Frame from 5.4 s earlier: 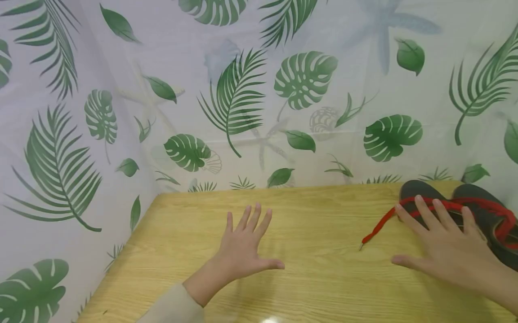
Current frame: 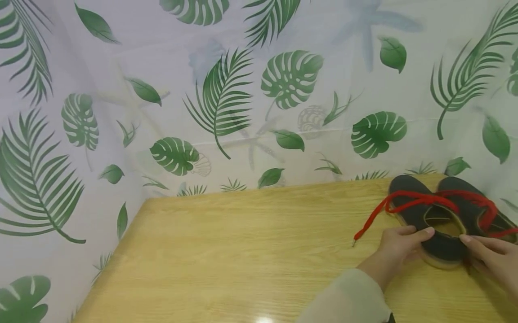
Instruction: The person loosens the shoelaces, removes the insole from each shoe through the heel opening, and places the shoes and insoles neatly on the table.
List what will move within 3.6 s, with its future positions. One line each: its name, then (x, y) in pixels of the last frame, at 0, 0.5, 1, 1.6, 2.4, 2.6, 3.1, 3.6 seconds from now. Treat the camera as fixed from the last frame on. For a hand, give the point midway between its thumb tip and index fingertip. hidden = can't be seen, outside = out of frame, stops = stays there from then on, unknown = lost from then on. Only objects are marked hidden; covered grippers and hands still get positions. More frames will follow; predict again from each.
dark navy shoe with red laces: (426, 221) (424, 220) (422, 219) (407, 220) (388, 224) (386, 225) (375, 229) (366, 233)
red shoelace: (414, 199) (413, 198) (412, 198) (399, 199) (380, 204) (378, 205) (365, 209) (355, 213)
right hand: (452, 226) (450, 225) (441, 219) unknown

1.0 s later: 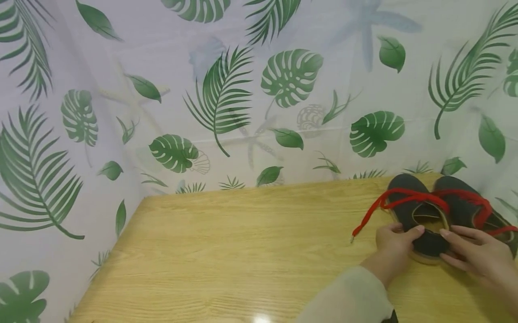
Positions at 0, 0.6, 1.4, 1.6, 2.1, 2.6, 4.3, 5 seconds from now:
dark navy shoe with red laces: (418, 217) (404, 218) (386, 222) (383, 223) (372, 227) (363, 231) (342, 240) (336, 243)
red shoelace: (410, 196) (397, 197) (378, 203) (376, 203) (363, 207) (353, 212) (333, 223) (325, 228)
left hand: (409, 221) (398, 221) (382, 228) (379, 229) (371, 234) (365, 239) (361, 253) (357, 262)

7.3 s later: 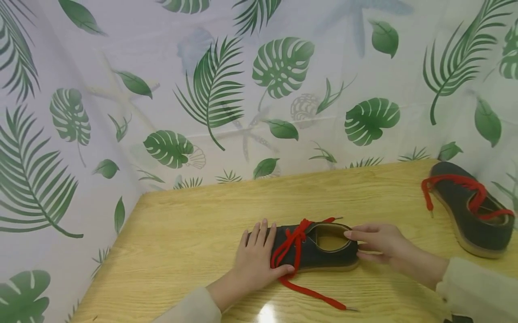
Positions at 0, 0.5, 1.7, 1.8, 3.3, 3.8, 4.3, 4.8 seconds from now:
red shoelace: (295, 235) (287, 236) (282, 237) (281, 237) (279, 234) (278, 233) (275, 233) hidden
left hand: (291, 237) (284, 238) (279, 230) (278, 230) (263, 210) (257, 208) (240, 208) unknown

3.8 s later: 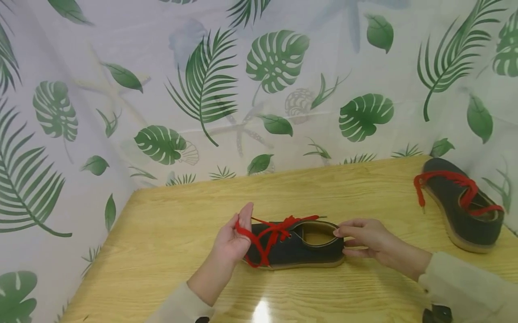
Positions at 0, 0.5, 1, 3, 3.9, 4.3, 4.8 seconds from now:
left hand: (250, 205) (234, 205) unknown

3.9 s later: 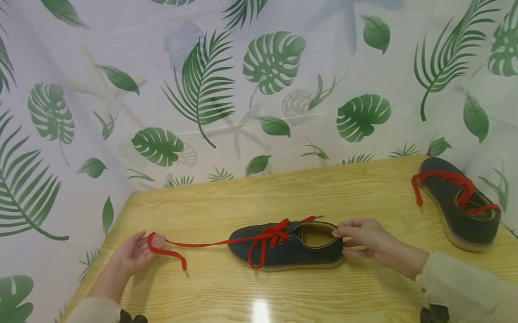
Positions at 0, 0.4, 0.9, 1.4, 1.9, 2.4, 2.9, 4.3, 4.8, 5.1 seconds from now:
red shoelace: (263, 236) (264, 237) (264, 237) (264, 237) (264, 237) (264, 237) (267, 236) (263, 232) (257, 234) (251, 233)
left hand: (169, 227) (168, 221) (188, 207) (222, 193) (246, 195) (276, 202) (288, 211) (280, 196) (255, 185) (235, 183)

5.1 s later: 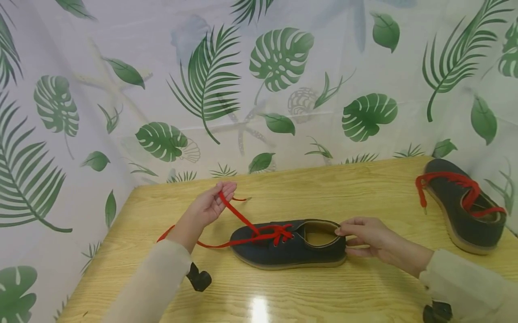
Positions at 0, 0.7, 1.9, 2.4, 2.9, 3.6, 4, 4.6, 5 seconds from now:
red shoelace: (254, 231) (243, 223) (236, 234) (243, 236) (243, 236) (243, 236) (243, 236) (243, 236) (287, 235)
left hand: (238, 179) (188, 182) (177, 211) (192, 214) (209, 211) (239, 214) (255, 215) (281, 224) (292, 228)

